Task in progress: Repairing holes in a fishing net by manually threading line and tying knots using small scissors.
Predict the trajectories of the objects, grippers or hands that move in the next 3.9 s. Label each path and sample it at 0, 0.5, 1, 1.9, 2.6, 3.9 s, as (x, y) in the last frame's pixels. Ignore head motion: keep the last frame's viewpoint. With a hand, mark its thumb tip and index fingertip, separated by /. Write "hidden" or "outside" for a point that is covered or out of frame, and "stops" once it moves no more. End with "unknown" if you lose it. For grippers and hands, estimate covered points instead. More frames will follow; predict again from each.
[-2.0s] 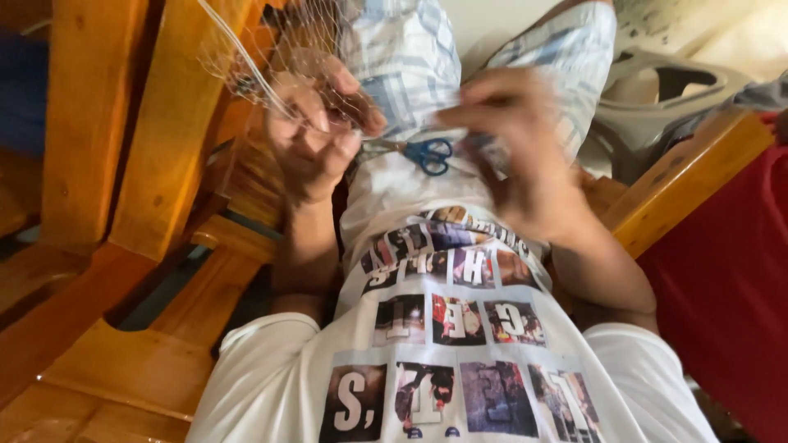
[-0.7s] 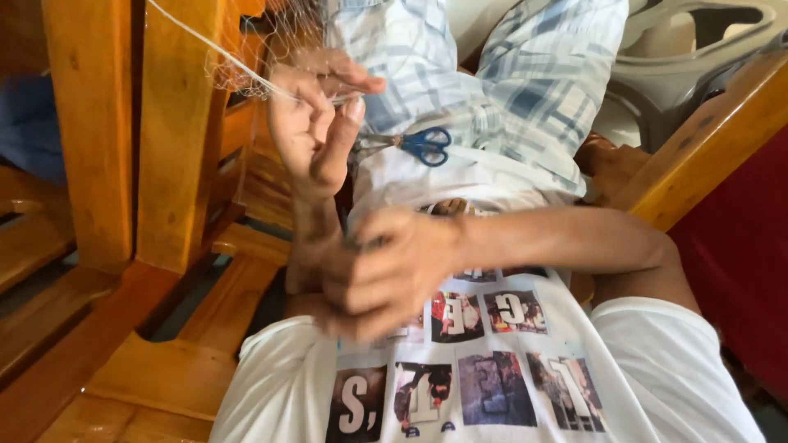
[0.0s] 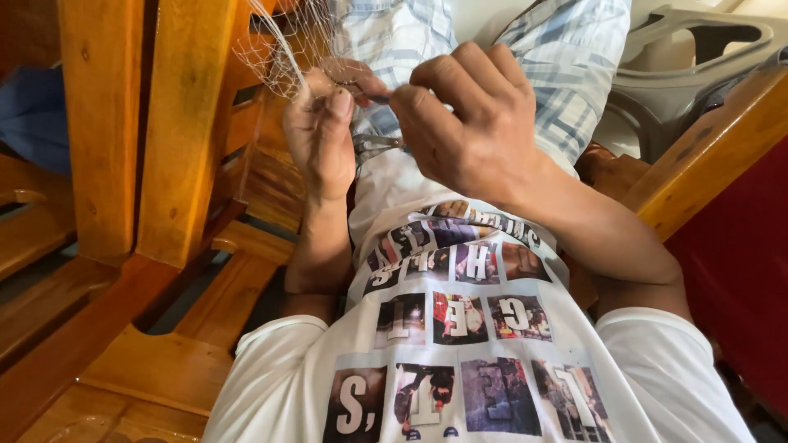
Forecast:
fishing net with white edge cord: (288, 52) (286, 53) (290, 65) (289, 60) (306, 56) (280, 64)
blue netting needle: (380, 100) (414, 123) (449, 146) hidden (380, 145) (397, 200)
left hand: (343, 99)/(356, 103) (383, 136)/(354, 125) (403, 131)/(352, 127) (376, 143)/(350, 128) (358, 143)/(368, 122) (368, 127)/(329, 124)
right hand: (394, 88)/(400, 91) (420, 213)/(403, 200) (445, 160)/(438, 151) (393, 215)/(382, 163) (388, 134)/(392, 127) (392, 173)/(369, 166)

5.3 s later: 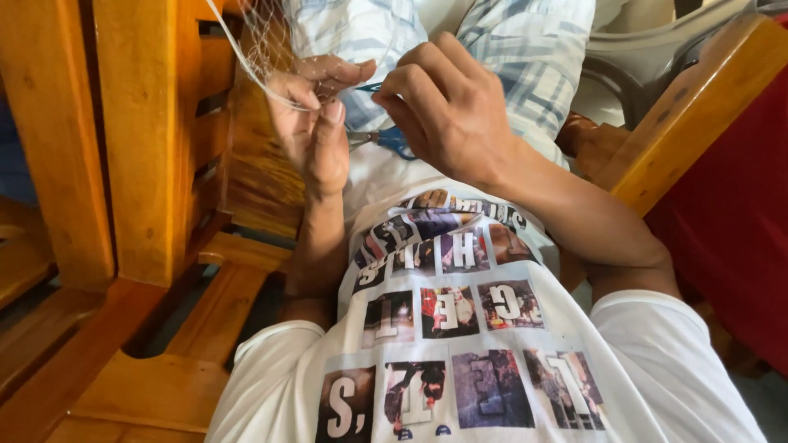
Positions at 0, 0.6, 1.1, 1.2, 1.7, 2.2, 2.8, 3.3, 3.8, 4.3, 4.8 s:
fishing net with white edge cord: (266, 55) (260, 54) (257, 54) (253, 58) (258, 53) (270, 63) (240, 80) (257, 78) (247, 80) (238, 64) (249, 53)
blue netting needle: (373, 89) (369, 90) (343, 136) (324, 210) hidden hidden (425, 187) (425, 184) (431, 167) (392, 56) (410, 44)
left hand: (340, 104)/(319, 99) (337, 111)/(314, 105) (355, 139)/(323, 123) (343, 126)/(314, 133) (307, 118)/(319, 107) (311, 119)/(328, 114) (358, 142)/(318, 142) (360, 127)/(323, 133) (347, 138)/(311, 140) (285, 98)/(275, 92) (287, 84)/(297, 91)
right hand: (380, 85)/(392, 89) (372, 95)/(384, 91) (324, 187)/(334, 191) (334, 314)/(323, 309) (372, 124)/(371, 123) (356, 130)/(363, 129) (407, 231)/(443, 228) (422, 164)/(408, 147) (400, 162)/(387, 160) (345, 85)/(348, 77) (360, 63)/(366, 60)

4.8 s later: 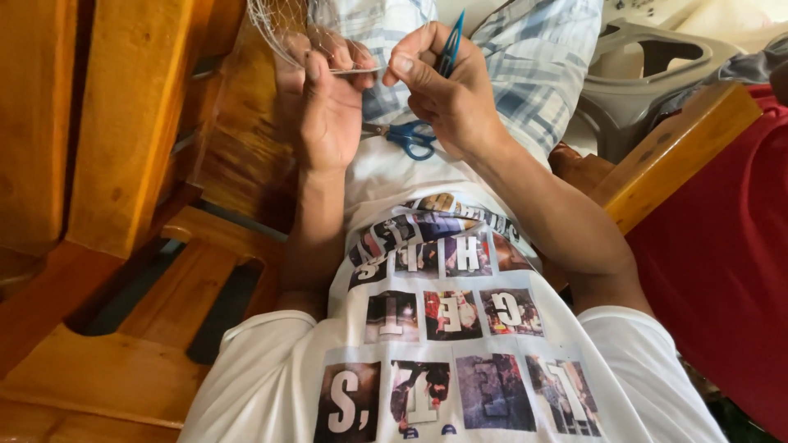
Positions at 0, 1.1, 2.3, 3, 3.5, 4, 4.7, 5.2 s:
fishing net with white edge cord: (289, 31) (313, 69) (258, 79) (263, 79) (263, 79) (269, 78) (284, 66) (290, 66)
blue netting needle: (449, 52) (405, 203) (449, 225) (403, 172) (363, 127) (376, 229) (372, 142) (389, 148)
left hand: (323, 69)/(330, 77) (397, 126)/(362, 109) (358, 153)/(315, 140) (330, 125)/(313, 115) (328, 118)/(313, 105) (356, 129)/(325, 122) (340, 119)/(317, 114) (343, 118)/(317, 109)
right hand: (399, 61)/(402, 60) (397, 223)/(395, 184) (407, 219)/(383, 211) (392, 169)/(382, 68) (376, 94)/(370, 96) (358, 244)/(320, 290) (377, 151)/(391, 150) (367, 167)/(402, 151)

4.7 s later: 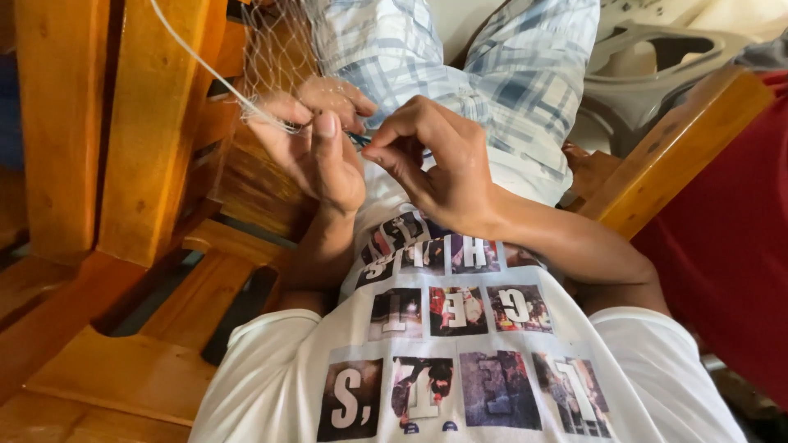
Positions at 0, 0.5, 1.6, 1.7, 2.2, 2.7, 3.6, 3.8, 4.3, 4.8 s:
fishing net with white edge cord: (271, 68) (278, 69) (269, 72) (269, 70) (243, 45) (256, 37) (253, 46) (239, 90) (247, 61) (238, 53)
blue netting needle: (362, 140) (378, 145) (424, 236) (417, 228) hidden hidden (379, 305) (391, 264) (425, 148) (424, 144)
small blue-handled scissors: (400, 137) (400, 137) (400, 137) (400, 137) (400, 137) (412, 132) hidden hidden (357, 124) (359, 116)
left hand: (328, 118)/(306, 114) (332, 118)/(307, 110) (345, 113)/(297, 98) (345, 115)/(297, 102) (239, 78)/(233, 59) (288, 74)/(276, 56) (308, 104)/(279, 104) (311, 157)/(279, 166) (332, 123)/(292, 122) (337, 117)/(300, 117)
right hand: (368, 150)/(380, 148) (357, 165)/(390, 148) (392, 196)/(372, 185) (385, 185)/(365, 181) (359, 158)/(356, 160) (359, 138)/(363, 137) (361, 299)/(348, 304) (382, 263)/(351, 272) (367, 143)/(359, 120) (366, 130)/(352, 108)

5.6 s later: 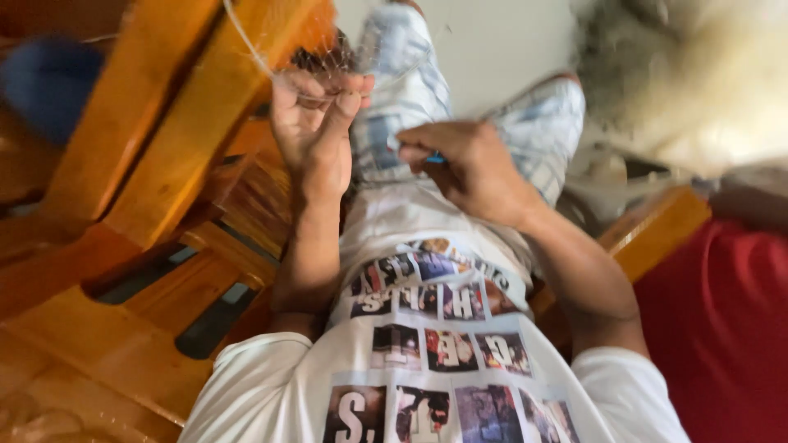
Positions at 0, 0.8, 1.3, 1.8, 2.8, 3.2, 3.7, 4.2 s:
fishing net with white edge cord: (308, 55) outside outside outside outside outside outside outside
blue netting needle: (435, 159) (738, 46) (649, 27) (641, 23) (580, 34) (563, 35) outside (396, 13)
small blue-handled scissors: (396, 144) (413, 191) stops
left hand: (356, 106)/(322, 97) outside outside (40, 21)/outside outside outside (40, 64)/(69, 35) outside/(2, 54)
right hand: (416, 162)/(396, 140) (700, 26)/(676, 19) outside outside (573, 0)/(550, 19) outside (344, 1)/outside (359, 7)/outside

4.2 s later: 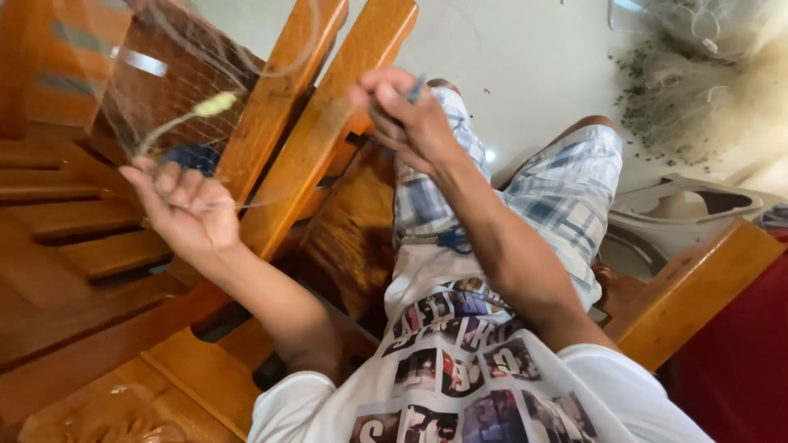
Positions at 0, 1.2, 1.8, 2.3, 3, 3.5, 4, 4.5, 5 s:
fishing net with white edge cord: (172, 105) (323, 112) (373, 76) (370, 69) (310, 91) (320, 102) (324, 81) (310, 119) (290, 126)
blue netting needle: (412, 94) (496, 161) (531, 158) (531, 146) (494, 158) (493, 164) (501, 150) (479, 150) (467, 151)
left hand: (126, 186)/(138, 162) (347, 132)/(345, 117) (407, 104)/(391, 83) (435, 137)/(415, 119) (375, 123)/(388, 111) (343, 146)/(358, 148) (340, 128)/(356, 130) (319, 177)/(332, 171) (324, 197)/(325, 181)
right hand: (383, 93)/(367, 85) (473, 146)/(473, 142) (546, 124)/(539, 127) (496, 134)/(500, 126) (446, 178)/(453, 166) (446, 188)/(451, 177) (455, 153)/(461, 142) (436, 155)/(440, 147) (432, 155)/(433, 149)

